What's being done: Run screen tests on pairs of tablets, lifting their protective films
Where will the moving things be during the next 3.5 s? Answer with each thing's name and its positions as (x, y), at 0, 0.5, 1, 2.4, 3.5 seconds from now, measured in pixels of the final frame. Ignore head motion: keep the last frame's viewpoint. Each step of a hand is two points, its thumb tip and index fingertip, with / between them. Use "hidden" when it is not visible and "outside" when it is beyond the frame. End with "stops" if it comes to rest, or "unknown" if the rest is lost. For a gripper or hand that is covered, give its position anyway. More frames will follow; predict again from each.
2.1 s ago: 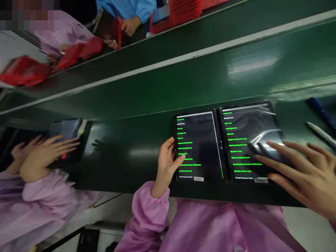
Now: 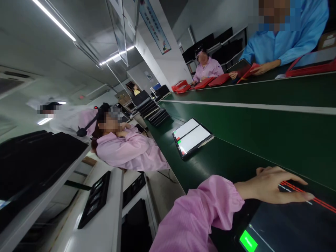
left hand: (312, 198)/(313, 188) (316, 195)/(310, 184) (245, 220)/(246, 199) (277, 191)/(283, 186) (271, 166)/(270, 160)

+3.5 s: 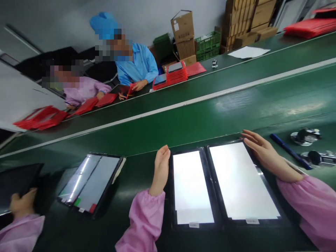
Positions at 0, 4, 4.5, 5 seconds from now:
left hand: (168, 152)/(167, 148) (174, 173)/(171, 166) (173, 172)/(156, 159) (231, 218)/(228, 216)
right hand: (244, 138)/(240, 132) (245, 154)/(236, 151) (303, 155)/(293, 145) (311, 159)/(309, 148)

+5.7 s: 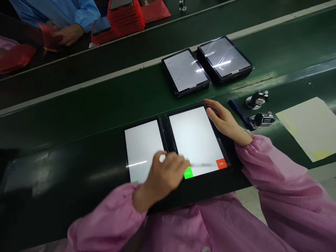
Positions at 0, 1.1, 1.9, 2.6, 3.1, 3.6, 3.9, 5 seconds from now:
clear protective film: (196, 140) hidden (193, 121) (175, 108) (177, 162) (199, 187) (203, 190) (205, 144)
right hand: (207, 107)/(203, 100) (220, 166)/(223, 148) (220, 167)/(220, 150) (212, 114)/(204, 111) (190, 173)/(196, 178) (238, 205)/(218, 197) (233, 198)/(221, 197) (181, 115)/(174, 109)

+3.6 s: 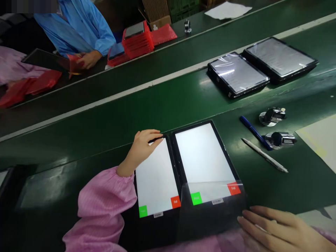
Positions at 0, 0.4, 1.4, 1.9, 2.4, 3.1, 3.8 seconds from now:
clear protective film: (213, 213) (218, 219) (215, 162) (206, 163) stops
clear protective film: (156, 176) (157, 176) hidden (120, 219) (132, 185) (117, 120) (114, 133)
left hand: (161, 138)/(163, 137) (155, 148)/(156, 150) unknown
right hand: (266, 251)/(239, 234) (258, 240)/(242, 235) (190, 132)/(183, 125) unknown

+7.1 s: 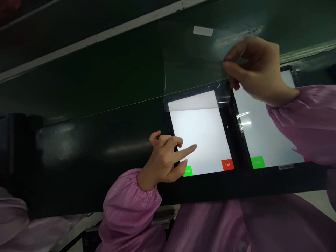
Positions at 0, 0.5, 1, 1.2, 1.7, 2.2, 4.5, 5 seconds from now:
clear protective film: (198, 67) (197, 62) (197, 63) (197, 63) (200, 138) stops
left hand: (181, 157)/(195, 149) (160, 140)/(167, 137) (156, 133)/(160, 126) (155, 132)/(157, 123) (159, 171)/(164, 155) (178, 182)/(180, 168) unknown
right hand: (215, 74)/(228, 66) (217, 70)/(229, 65) (222, 69)/(229, 65) (222, 69)/(230, 66) (238, 184)/(216, 170) (295, 172)/(278, 164) unknown

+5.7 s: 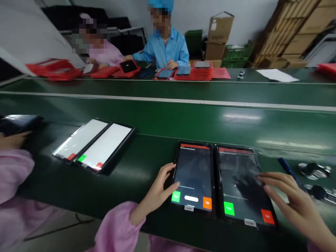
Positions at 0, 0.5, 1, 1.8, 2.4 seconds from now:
left hand: (176, 181)/(176, 166) (170, 187)/(169, 169) (187, 150)/(189, 145) (185, 153)/(187, 150) (175, 148)/(174, 142)
right hand: (265, 187)/(257, 181) (241, 219)/(232, 212) (223, 152)/(220, 149) (225, 155)/(220, 154) (248, 157)/(247, 146)

